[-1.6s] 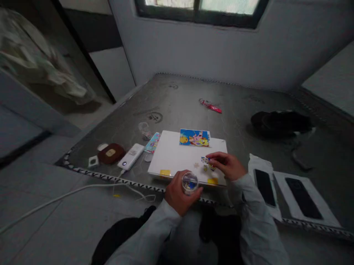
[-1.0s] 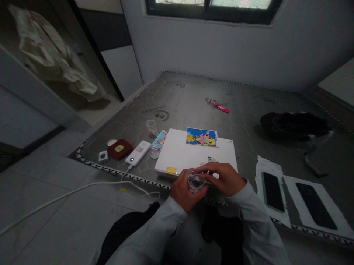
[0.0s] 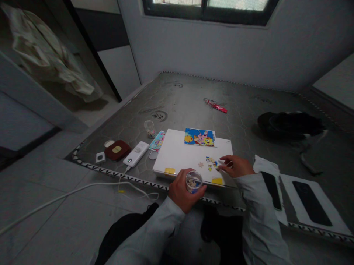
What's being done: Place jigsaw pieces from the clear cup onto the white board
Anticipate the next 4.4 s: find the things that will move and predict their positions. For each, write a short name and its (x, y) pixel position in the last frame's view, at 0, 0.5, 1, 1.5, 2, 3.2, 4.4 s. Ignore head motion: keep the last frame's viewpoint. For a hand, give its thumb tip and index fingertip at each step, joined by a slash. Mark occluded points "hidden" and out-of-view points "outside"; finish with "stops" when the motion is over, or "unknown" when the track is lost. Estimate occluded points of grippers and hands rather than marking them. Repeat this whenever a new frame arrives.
right hand: (218, 165)/(221, 161) (218, 169)/(219, 166) (216, 169)/(219, 166) (212, 164)/(214, 162) (214, 165)/(217, 163) (214, 169)/(214, 166) (211, 169)/(210, 162)

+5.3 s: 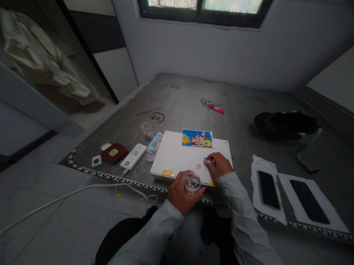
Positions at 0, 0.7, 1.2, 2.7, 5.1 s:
clear plastic cup: (192, 183) (191, 183) (191, 183) (191, 185) (215, 154)
left hand: (202, 186)/(193, 175) (201, 186)/(192, 174) (199, 186)/(191, 174) (202, 187)/(193, 176) (177, 182)/(188, 180)
right hand: (207, 162)/(208, 159) (200, 169)/(199, 161) (202, 171)/(201, 168) (199, 185)/(186, 183) (207, 156)/(215, 149)

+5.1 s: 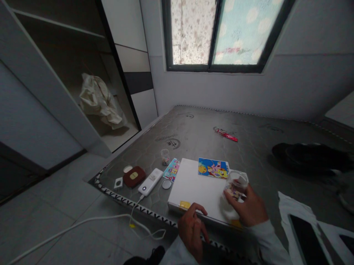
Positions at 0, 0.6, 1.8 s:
clear plastic cup: (236, 188) (224, 189) outside
left hand: (200, 217)/(209, 216) (201, 225)/(205, 230) outside/(215, 252)
right hand: (227, 190)/(235, 183) (218, 191)/(224, 183) outside

